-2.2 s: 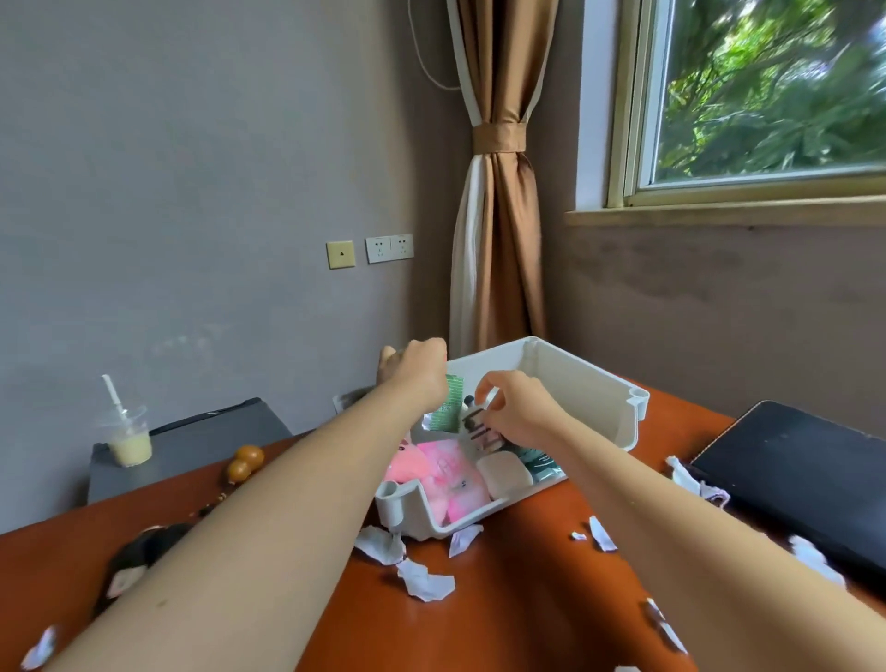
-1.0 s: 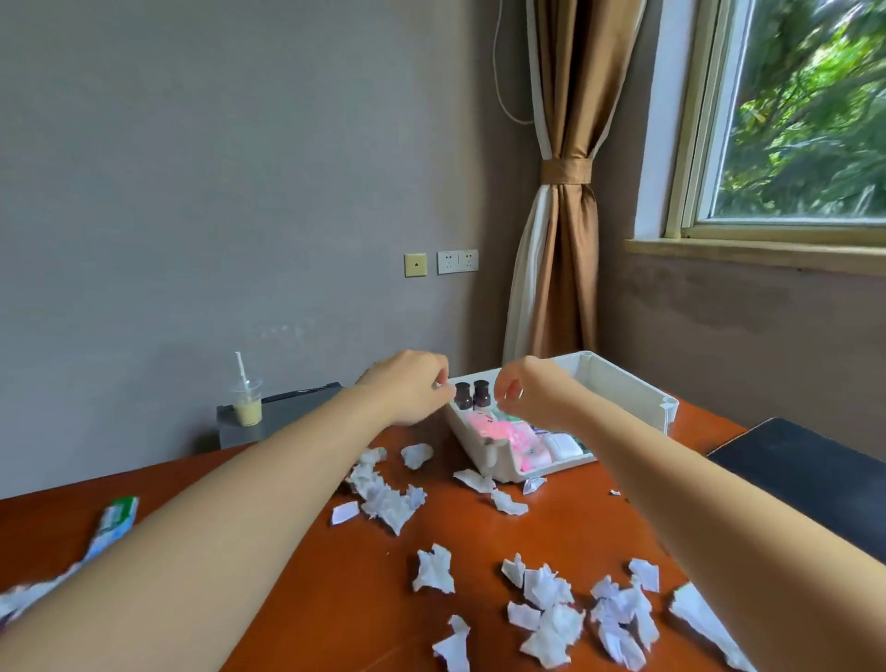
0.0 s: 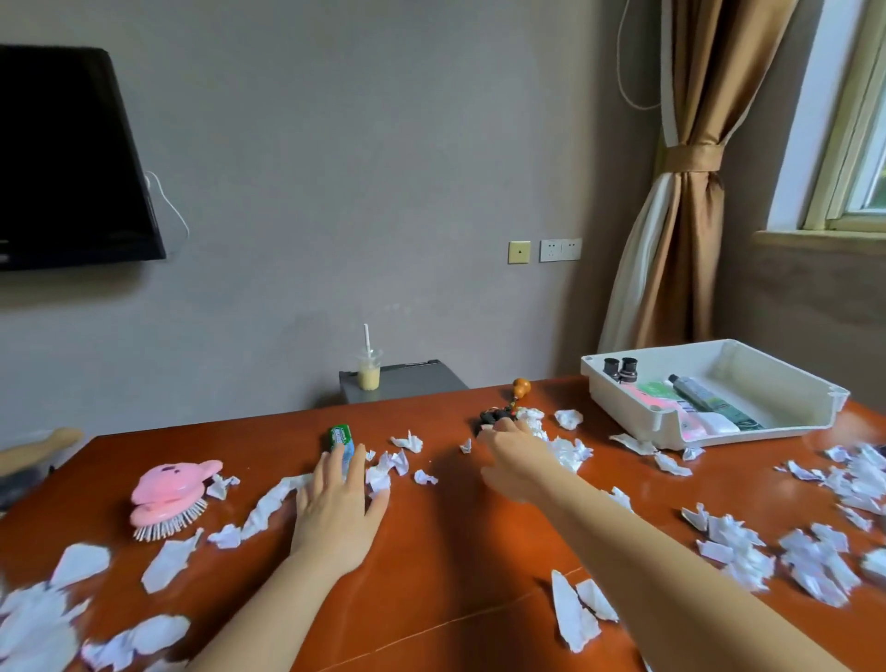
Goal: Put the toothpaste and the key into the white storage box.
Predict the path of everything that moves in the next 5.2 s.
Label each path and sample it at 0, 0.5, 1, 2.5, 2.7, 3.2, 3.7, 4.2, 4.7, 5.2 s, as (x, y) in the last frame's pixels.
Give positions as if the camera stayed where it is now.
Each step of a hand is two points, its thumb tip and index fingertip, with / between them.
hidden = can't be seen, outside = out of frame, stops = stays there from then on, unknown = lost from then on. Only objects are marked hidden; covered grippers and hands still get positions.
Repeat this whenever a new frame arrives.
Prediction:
green and blue toothpaste pack: (341, 445) (341, 445) (339, 438) (359, 481) (358, 481) (456, 441) (663, 393) (764, 372) (763, 401) (757, 422)
keys with gourd keychain: (503, 413) (503, 413) (480, 425) (476, 421) (491, 425) (579, 405) (761, 377) (798, 364) (799, 378) (780, 392)
left hand: (386, 477)/(359, 435) (360, 444)/(342, 413) (350, 440)/(346, 421) (381, 491)/(366, 480) (379, 488)/(369, 479) (482, 435)/(475, 420) (689, 380)/(675, 362) (779, 354)/(758, 347) (774, 379)/(755, 373) (735, 391)/(717, 388)
right hand: (493, 464)/(482, 439) (465, 431)/(472, 399) (473, 426)/(469, 424) (490, 367)/(489, 374) (503, 362)/(500, 369) (596, 329)/(591, 338) (801, 305)/(789, 318) (837, 311)/(822, 321) (831, 339)/(816, 347) (806, 357)/(787, 358)

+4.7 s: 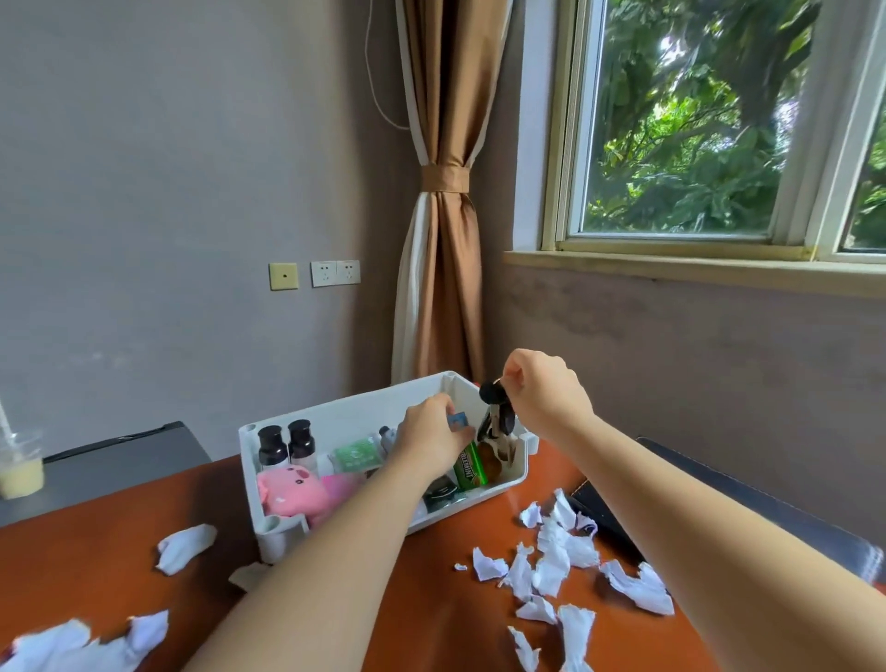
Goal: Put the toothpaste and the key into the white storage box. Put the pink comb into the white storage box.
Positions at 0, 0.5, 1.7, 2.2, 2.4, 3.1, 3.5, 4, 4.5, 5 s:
green and blue toothpaste pack: (465, 454) (471, 477) (461, 471) stops
keys with gourd keychain: (497, 420) (482, 439) (473, 448) stops
left hand: (474, 425)/(458, 418) (446, 441)/(433, 437) (449, 445)/(445, 442) (359, 493)/(364, 467) (184, 593)/(222, 530) unknown
right hand: (518, 368)/(509, 379) (501, 392)/(486, 395) (489, 416)/(486, 415) (404, 461)/(409, 453) (311, 531)/(319, 509) unknown

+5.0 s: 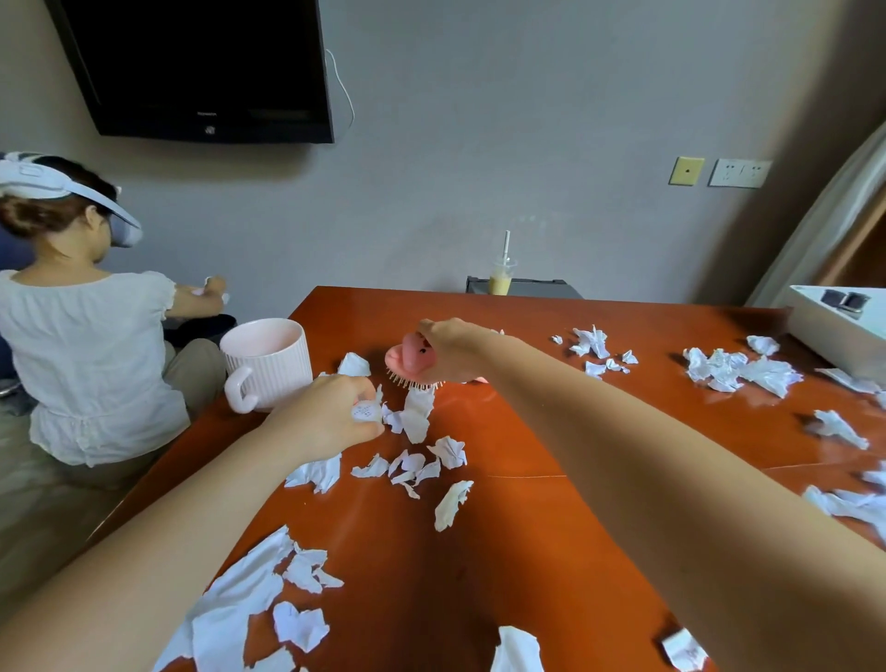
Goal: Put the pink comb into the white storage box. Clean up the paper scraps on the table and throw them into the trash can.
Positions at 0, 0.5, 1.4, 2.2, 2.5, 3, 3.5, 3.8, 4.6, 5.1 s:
pink hairbrush: (418, 360) (472, 317) outside outside outside outside outside outside stops
small round whitish container: (368, 410) (424, 362) outside outside outside outside outside outside outside hidden
left hand: (385, 422)/(376, 402) (434, 364)/(438, 342) outside outside outside outside outside outside outside outside/(835, 531)
right hand: (417, 372)/(421, 353) (468, 325)/(487, 305) outside outside outside outside outside outside outside outside

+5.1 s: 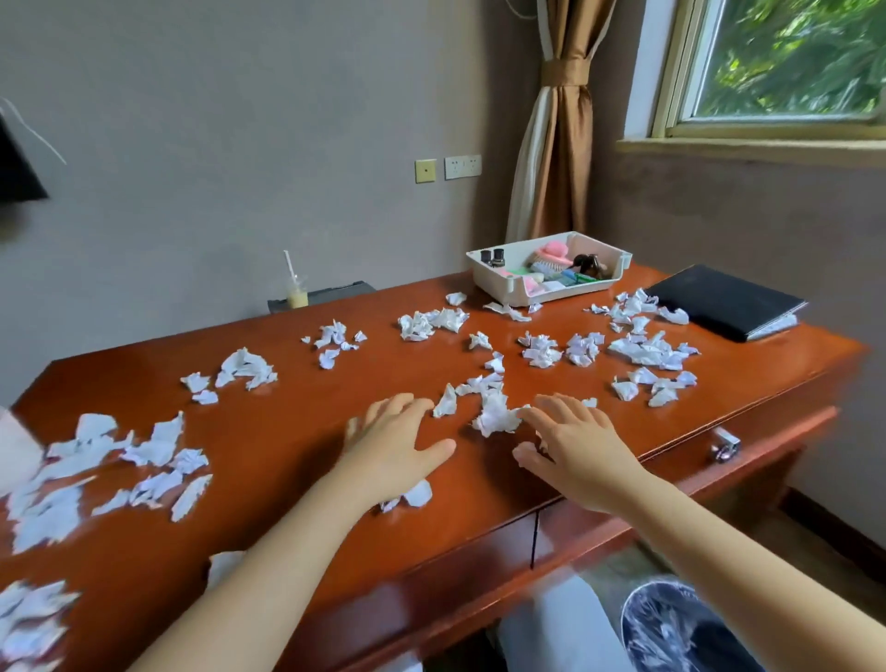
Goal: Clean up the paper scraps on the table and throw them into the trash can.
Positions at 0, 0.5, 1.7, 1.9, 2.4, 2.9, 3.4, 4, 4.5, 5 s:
bunch of white paper scraps: (406, 493) (421, 453) (420, 403) (407, 393) (415, 384) (605, 375) (762, 513) (717, 599) (706, 648) (706, 648)
bunch of white paper scraps: (494, 412) (494, 412) (496, 377) (496, 387) (505, 383) (674, 374) (806, 545) (734, 637) (708, 666) (708, 666)
left hand: (459, 440)/(442, 405) (443, 454)/(420, 415) (413, 382)/(419, 379) (405, 377)/(418, 390) (430, 366)/(430, 378) (636, 360)/(617, 394) (791, 506)/(760, 523) (722, 587)/(711, 590) (724, 601)/(709, 582) (790, 530)/(783, 515)
right hand: (511, 441)/(513, 405) (494, 459)/(516, 397) (494, 379)/(494, 381) (490, 375)/(507, 395) (491, 370)/(494, 374) (651, 351)/(671, 373) (794, 514)/(797, 527) (733, 603)/(753, 616) (741, 608)/(732, 596) (800, 520)/(788, 502)

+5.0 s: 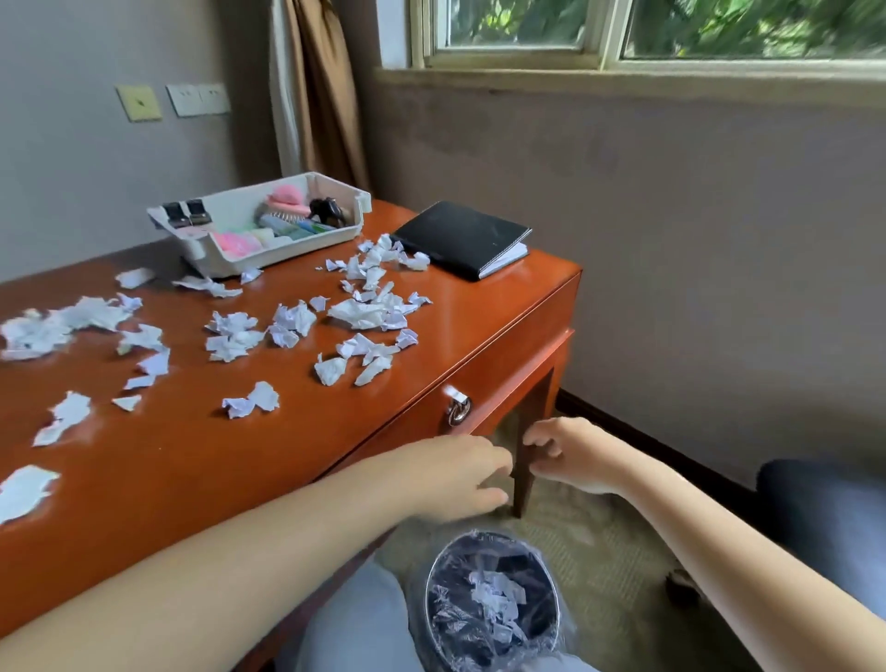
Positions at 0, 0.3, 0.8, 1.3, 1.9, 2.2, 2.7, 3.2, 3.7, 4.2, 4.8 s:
bunch of white paper scraps: (291, 323) (291, 323) (291, 323) (291, 323) (295, 325) (285, 311) (274, 276) (381, 300) (516, 445) (496, 531) (498, 565)
bunch of white paper scraps: (371, 312) (371, 312) (371, 312) (353, 311) (330, 312) (331, 304) (322, 244) (439, 276) (556, 438) (521, 520) (508, 558)
left hand: (508, 489)/(510, 467) (452, 429)/(460, 412) (282, 390)/(293, 320) (280, 363)/(284, 291) (287, 323)/(299, 322) (274, 304)/(288, 308) (277, 264)/(290, 262) (387, 287)/(396, 291) (510, 435)/(502, 457) (475, 525)/(488, 539) (492, 574)/(498, 551)
right hand: (530, 462)/(524, 443) (475, 390)/(466, 362) (369, 369)/(373, 326) (344, 344)/(342, 287) (332, 326)/(327, 312) (336, 303)/(333, 302) (330, 253)/(326, 241) (445, 283)/(436, 273) (546, 437)/(537, 434) (535, 534)/(530, 537) (511, 580)/(504, 556)

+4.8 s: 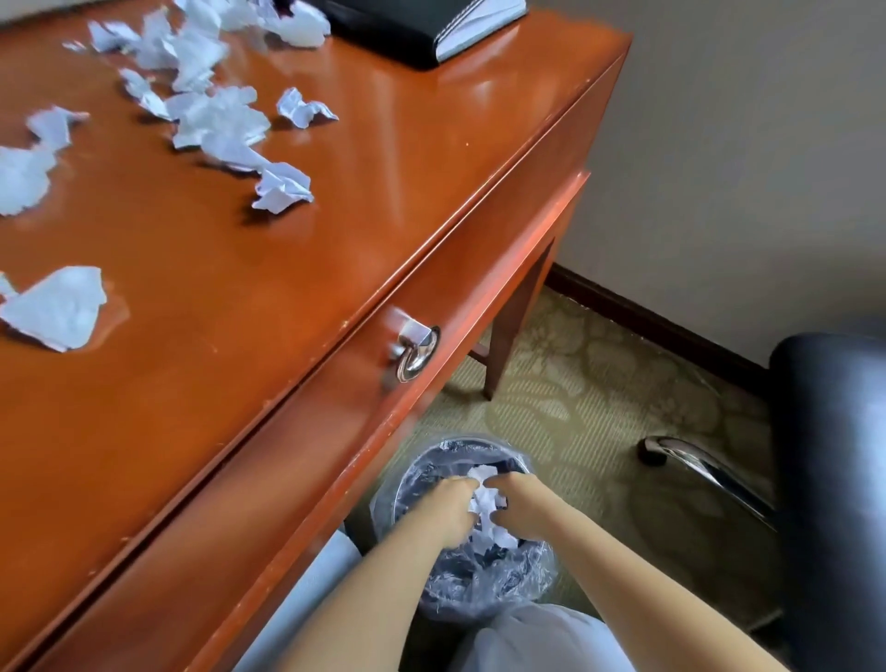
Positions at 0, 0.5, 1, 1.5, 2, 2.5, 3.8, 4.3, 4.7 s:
bunch of white paper scraps: (480, 503) (468, 592) (468, 592) (468, 592) hidden hidden hidden hidden hidden
bunch of white paper scraps: (496, 506) (493, 601) (493, 601) (493, 601) hidden hidden hidden hidden hidden
bunch of white paper scraps: (24, 173) (24, 173) (24, 173) (24, 173) (89, 210) (133, 166) (128, 122) (105, 135) (98, 129)
bunch of white paper scraps: (205, 90) (205, 90) (205, 90) (205, 90) (205, 90) (177, 45) (173, 42) (198, 56) (162, 52)
left hand: (472, 508)/(477, 474) (505, 514)/(493, 487) (566, 532)/(564, 435) (132, 347)/(152, 283) (81, 233)/outside (124, 179)/outside (89, 97)/(115, 83) (47, 116)/(77, 84) (40, 121)/(63, 79)
right hand: (495, 510)/(484, 477) (528, 490)/(521, 461) (577, 375)/(537, 327) (330, 247)/(295, 153) (238, 168)/(229, 65) (194, 96)/outside (128, 106)/(131, 17) (144, 97)/outside (111, 111)/(92, 21)

